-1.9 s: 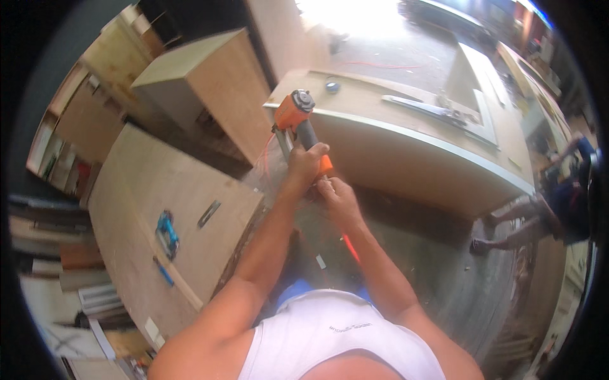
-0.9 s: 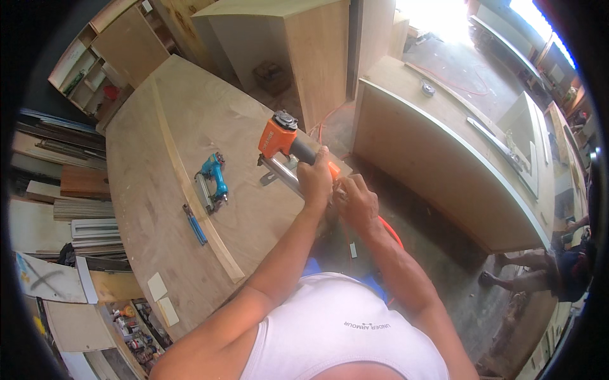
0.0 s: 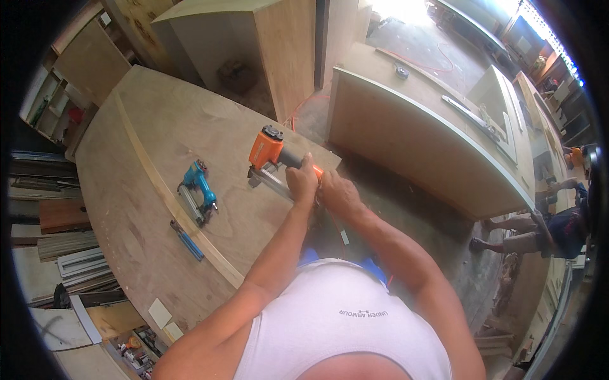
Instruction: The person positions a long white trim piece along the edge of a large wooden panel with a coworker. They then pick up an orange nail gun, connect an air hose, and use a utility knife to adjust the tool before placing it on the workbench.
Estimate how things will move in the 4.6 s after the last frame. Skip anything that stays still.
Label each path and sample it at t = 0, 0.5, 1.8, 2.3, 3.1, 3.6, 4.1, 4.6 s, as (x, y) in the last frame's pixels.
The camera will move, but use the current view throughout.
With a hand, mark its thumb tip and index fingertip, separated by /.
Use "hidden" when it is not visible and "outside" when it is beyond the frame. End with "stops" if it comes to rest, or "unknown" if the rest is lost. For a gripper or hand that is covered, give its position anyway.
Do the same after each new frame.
orange nail gun: (281, 160) (274, 160) (211, 177) (239, 173) (308, 157) (311, 160) (305, 161) (299, 163)
orange air hose: (389, 280) hidden (313, 218) (353, 220) (414, 221) (409, 223) (404, 219) hidden
left hand: (307, 154)/(304, 170) (302, 154)/(298, 170) (222, 171)/(230, 179) (250, 170)/(257, 178) (336, 159)/(335, 168) (344, 160)/(338, 172) (338, 159)/(329, 172) (330, 161)/(323, 171)
right hand: (323, 187)/(327, 181) (322, 195)/(326, 184) (255, 190)/(255, 191) (282, 203)/(277, 198) (359, 197)/(357, 191) (357, 195)/(363, 190) (351, 193)/(357, 188) (350, 198)/(352, 192)

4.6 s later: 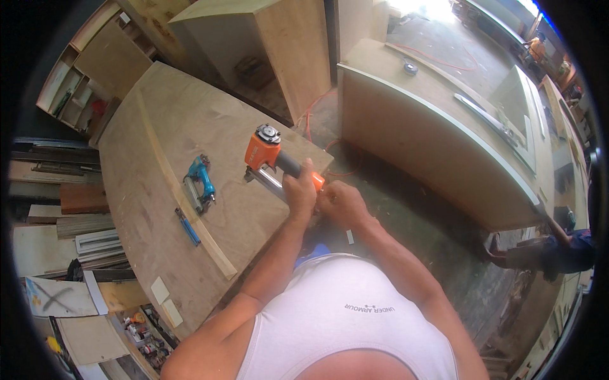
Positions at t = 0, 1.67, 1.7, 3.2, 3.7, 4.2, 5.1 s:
orange nail gun: (279, 161) (300, 137) (301, 131) (189, 189) (194, 175) (214, 161) (207, 146)
flat slotted metal blade: (257, 167) (257, 167) (257, 167) (257, 167) (268, 166) (177, 140) (161, 150)
left hand: (308, 160)/(304, 170) (325, 138)/(327, 148) (325, 133)/(326, 143) (196, 186)/(206, 189) (195, 180)/(209, 185) (212, 166)/(225, 172) (209, 151)/(227, 156)
right hand: (325, 198)/(329, 193) (340, 185)/(347, 184) (339, 180)/(345, 181) (280, 172)/(276, 159) (280, 173)/(286, 169) (230, 157)/(233, 142) (272, 139)/(263, 139)

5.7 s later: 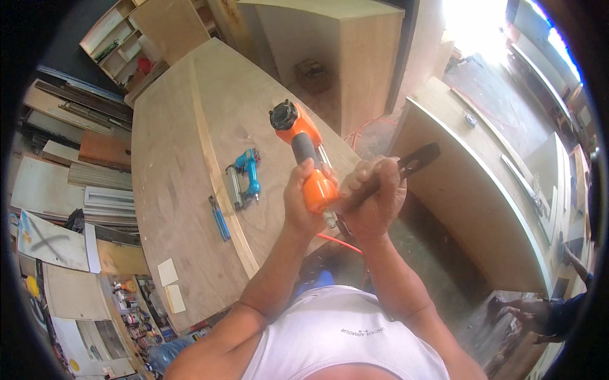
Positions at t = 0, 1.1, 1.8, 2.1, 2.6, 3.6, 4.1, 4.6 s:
orange nail gun: (304, 149) (315, 155) (318, 162) (316, 163) (325, 166) stops
flat slotted metal blade: (388, 175) (390, 178) (372, 169) (384, 172) (371, 173) (378, 173) (394, 183) (373, 180)
left hand: (304, 161)/(322, 168) (311, 166)/(331, 179) (314, 172)/(332, 184) (316, 172)/(333, 186) (325, 172)/(335, 190) (330, 174)/(340, 185) (333, 178)/(341, 189) (335, 180)/(342, 191)
right hand: (394, 161)/(372, 174) (387, 162)/(374, 177) (354, 165)/(351, 176) (369, 164)/(362, 176) (354, 171)/(352, 187) (354, 182)/(366, 189) (367, 185)/(378, 194) (349, 193)/(367, 202)

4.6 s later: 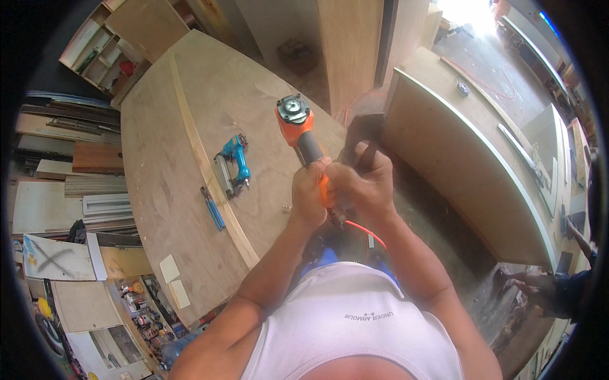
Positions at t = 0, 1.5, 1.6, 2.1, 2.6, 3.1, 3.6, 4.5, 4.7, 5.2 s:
orange nail gun: (308, 145) (257, 156) (266, 157) (300, 160) (296, 158) (306, 155) (326, 157) (319, 148) (324, 148) (341, 156)
flat slotted metal blade: (360, 154) (331, 171) stops
left hand: (318, 157)/(327, 168) (275, 169)/(283, 175) (284, 170)/(290, 178) (315, 182)/(316, 189) (300, 174)/(314, 182) (301, 164)/(321, 176) (314, 162)/(337, 175) (309, 152)/(330, 167) (311, 150)/(332, 164) (326, 156)/(350, 165)
right hand: (331, 169)/(352, 178) (303, 208)/(307, 210) (309, 211)/(315, 214) (317, 226)/(316, 228) (328, 226)/(328, 231) (340, 224)/(338, 214) (347, 221)/(350, 210) (346, 218)/(348, 204) (346, 212)/(347, 200) (347, 214)/(354, 200)

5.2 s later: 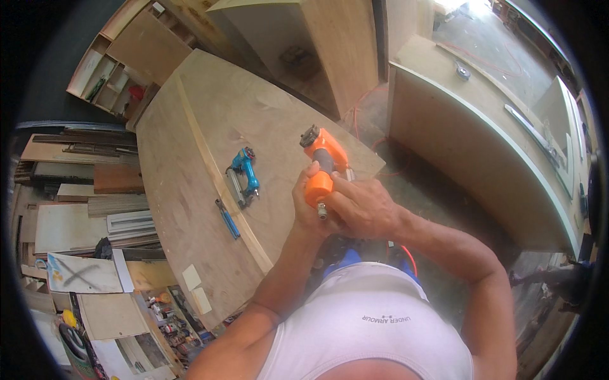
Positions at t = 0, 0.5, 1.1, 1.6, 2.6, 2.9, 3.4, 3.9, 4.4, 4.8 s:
orange nail gun: (324, 161) (266, 179) (297, 170) (308, 161) stops
flat slotted metal blade: (336, 174) (336, 174) (337, 177) (343, 166) (344, 183) (343, 176) stops
left hand: (309, 163)/(333, 169) (290, 176)/(292, 186) (308, 171)/(303, 185) (321, 165)/(313, 177) (318, 167)/(306, 151) stops
right hand: (332, 217)/(336, 204) (352, 200)/(355, 191) (342, 186)/(347, 178) (338, 171)/(340, 166) (342, 190)/(341, 185) (337, 186)/(338, 183) stops

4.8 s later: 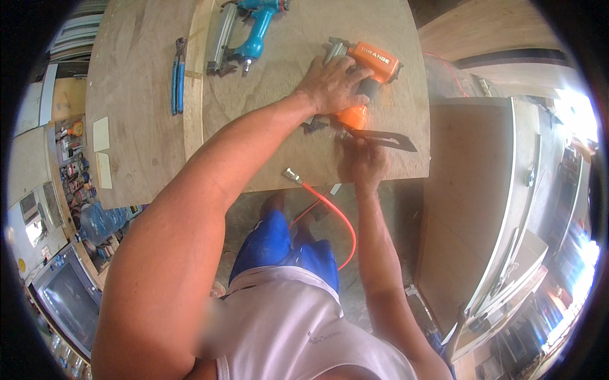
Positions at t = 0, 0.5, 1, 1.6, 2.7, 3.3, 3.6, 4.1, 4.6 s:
flat slotted metal blade: (383, 139) (384, 137) (385, 134) (384, 136) (379, 135) (399, 130) (390, 122) (400, 118) (400, 118)
left hand: (365, 102)/(370, 70) (364, 102)/(369, 70) (364, 101)/(369, 70) (362, 101)/(368, 71) (365, 102)/(369, 70) (360, 98)/(357, 75) (344, 136)/(335, 133) (340, 122)/(331, 123) (337, 121)/(327, 121)
right hand: (359, 140)/(364, 139) (362, 140)/(364, 137) (361, 139)/(365, 137) (361, 139)/(364, 137) (356, 139)/(360, 139) (378, 134)/(374, 136) (387, 123)/(396, 128) (353, 95)/(363, 96) (345, 91)/(361, 81)

